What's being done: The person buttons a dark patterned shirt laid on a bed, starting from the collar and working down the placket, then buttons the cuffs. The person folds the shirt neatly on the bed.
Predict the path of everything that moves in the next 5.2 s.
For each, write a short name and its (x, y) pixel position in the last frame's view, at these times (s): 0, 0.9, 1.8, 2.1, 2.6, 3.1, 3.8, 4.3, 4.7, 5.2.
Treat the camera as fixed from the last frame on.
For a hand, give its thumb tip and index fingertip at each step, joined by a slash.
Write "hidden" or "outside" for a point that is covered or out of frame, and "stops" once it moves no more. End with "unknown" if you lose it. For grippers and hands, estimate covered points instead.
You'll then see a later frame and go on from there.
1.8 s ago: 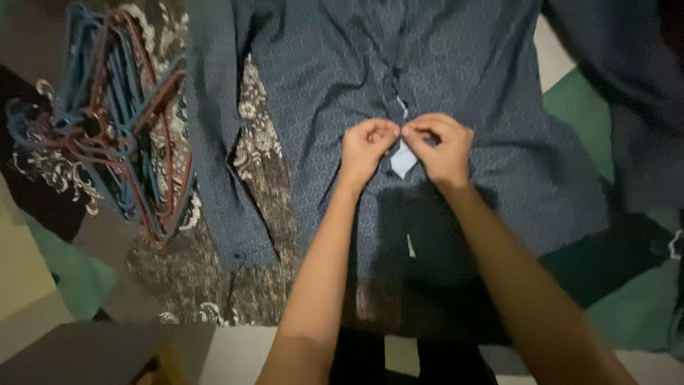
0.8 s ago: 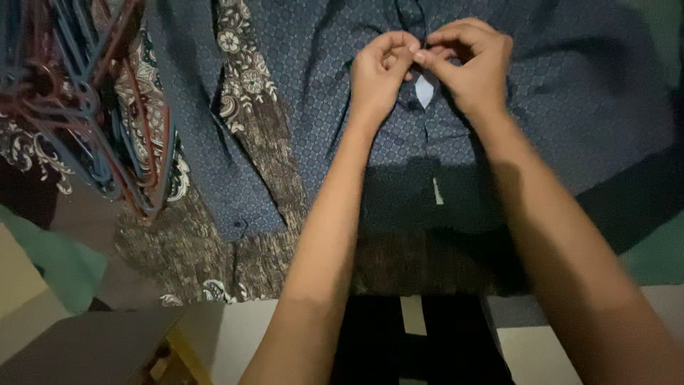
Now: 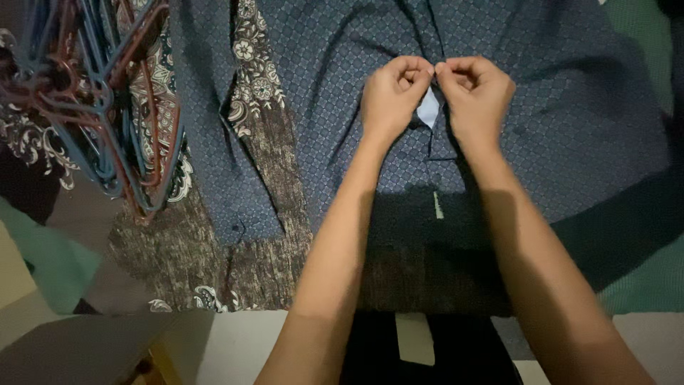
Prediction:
dark blue patterned shirt: (425, 53) (426, 60) (419, 32) (410, 21) (409, 18) (410, 10) (411, 19) (413, 23) (417, 22) (420, 68)
left hand: (429, 72)/(426, 71) (424, 73)/(423, 72) (424, 61)/(423, 63) (418, 50)/(418, 57) (415, 46)/(419, 54) (417, 35)/(422, 45) (416, 59)/(407, 46) (417, 78)/(408, 66) (415, 61)/(412, 51) (419, 143)/(413, 135)
right hand: (442, 66)/(447, 68) (439, 69)/(439, 67) (427, 76)/(434, 65) (425, 74)/(430, 59) (424, 75)/(430, 59) (425, 69)/(430, 50) (431, 63)/(434, 52) (428, 60)/(431, 52) (435, 65)/(436, 57) (443, 138)/(451, 127)

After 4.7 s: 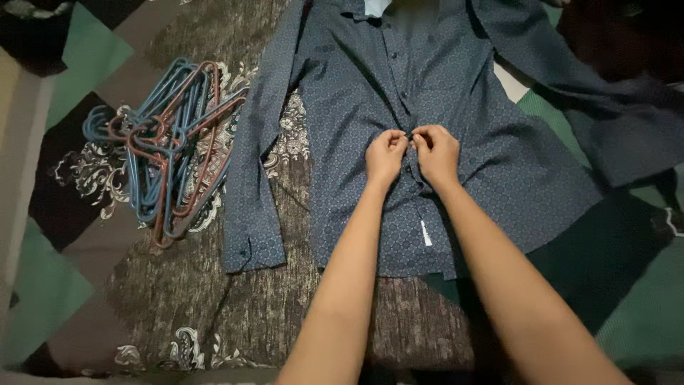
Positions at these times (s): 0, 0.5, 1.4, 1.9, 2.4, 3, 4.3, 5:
dark blue patterned shirt: (406, 113) (407, 119) (408, 116) (410, 118) (410, 121) (411, 128) stops
left hand: (404, 138)/(403, 135) (406, 177)/(401, 173) (408, 176)/(406, 173) (406, 177)/(394, 169) (409, 179)/(394, 171) (409, 179)/(395, 175) stops
right hand: (417, 137)/(418, 133) (423, 172)/(427, 167) (426, 172)/(425, 171) (420, 177)/(425, 172) (419, 180)/(423, 176) (418, 181)/(424, 176) (416, 187)/(421, 180) (424, 183)/(421, 180)

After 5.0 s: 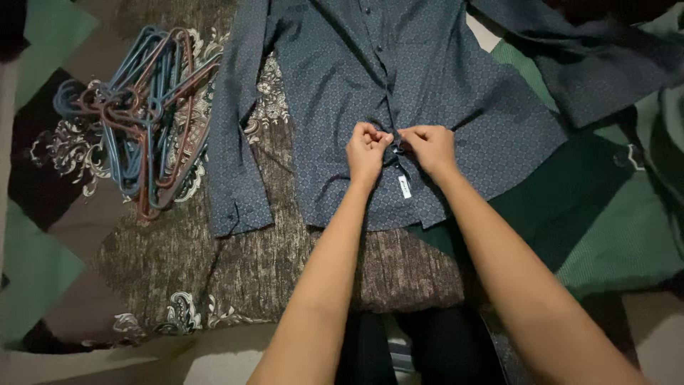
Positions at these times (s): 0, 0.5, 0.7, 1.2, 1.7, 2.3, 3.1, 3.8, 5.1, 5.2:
left hand: (389, 137)/(377, 135) (387, 139)/(385, 130) (394, 137)/(386, 134) (387, 137)/(386, 138) (385, 138)/(384, 135) (386, 135)/(385, 131) (378, 172)/(376, 171) (396, 171)/(388, 170) stops
right hand: (404, 134)/(402, 132) (395, 142)/(397, 134) (396, 142)/(400, 134) (394, 145)/(395, 136) (392, 148)/(396, 138) (397, 137)/(398, 133) (397, 183)/(411, 169) (412, 172)/(418, 168) (405, 176)/(406, 169) (405, 176)/(407, 169)

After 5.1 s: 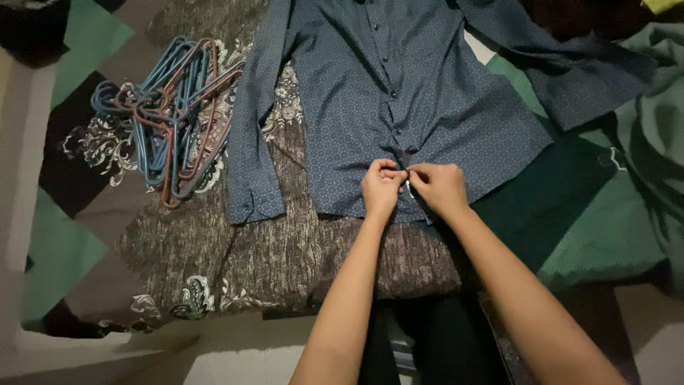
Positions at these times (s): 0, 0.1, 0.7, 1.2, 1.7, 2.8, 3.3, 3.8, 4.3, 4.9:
dark blue patterned shirt: (392, 90) (393, 90) (394, 91) (395, 94) (395, 96) (395, 94) (392, 87) (378, 97) (379, 112) (388, 115)
left hand: (404, 173)/(395, 166) (404, 173)/(394, 166) (403, 173)/(394, 166) (403, 173)/(387, 169) (399, 175)/(379, 168) (335, 204)/(319, 191) (316, 200)/(314, 184) (277, 218)/(278, 200) (289, 236)/(287, 215) (387, 254)/(393, 236)
right hand: (410, 173)/(411, 168) (411, 173)/(412, 168) (411, 174)/(413, 168) (407, 179)/(413, 173) (411, 174)/(415, 171) (546, 143)/(544, 123) (540, 138)/(535, 120) (540, 154)/(528, 144) (539, 182)/(542, 172) (453, 248)/(434, 234)

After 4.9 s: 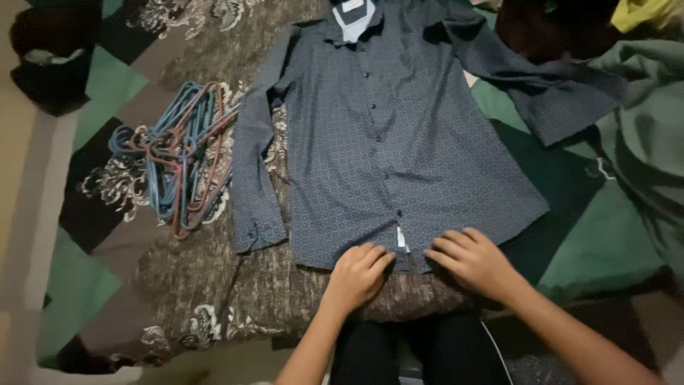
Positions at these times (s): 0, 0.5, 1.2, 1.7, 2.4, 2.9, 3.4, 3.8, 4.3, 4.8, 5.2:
dark blue patterned shirt: (379, 136) (379, 129) (385, 127) (377, 132) (376, 136) (362, 138) (338, 136) (321, 144) (311, 153) stops
left hand: (384, 271)/(389, 252) (404, 267)/(400, 262) (326, 165)/(304, 147) (309, 70)/(296, 59) (345, 174)/(313, 157) (326, 249)/(290, 231) (224, 247)/(217, 241) (218, 247)/(214, 246) stops
right hand: (450, 263)/(430, 249) (420, 267)/(412, 251) (466, 132)/(487, 101) unknown

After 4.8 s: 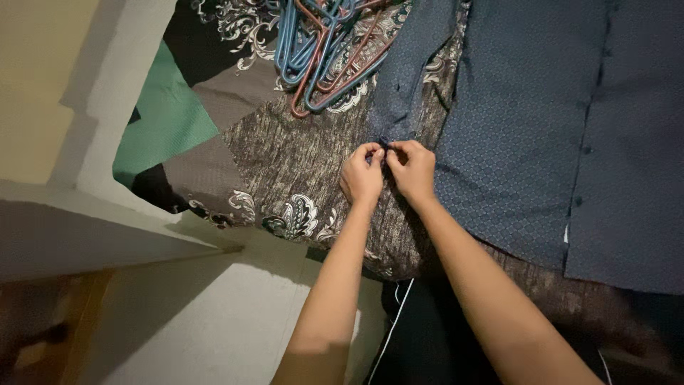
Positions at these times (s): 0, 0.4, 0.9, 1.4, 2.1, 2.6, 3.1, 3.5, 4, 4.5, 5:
dark blue patterned shirt: (577, 107) (576, 105) (575, 105) (580, 111) (586, 113) (586, 114) (587, 114) (589, 115) (590, 118) (591, 122) (591, 128)
left hand: (381, 151)/(376, 149) (380, 150)/(375, 148) (380, 152)/(375, 149) (388, 149)/(378, 147) (383, 155)/(378, 150) (386, 151)/(372, 146) (384, 149)/(378, 144) (383, 150)/(378, 147) (385, 149)/(381, 146) (390, 157)/(371, 144) (394, 156)/(372, 149)

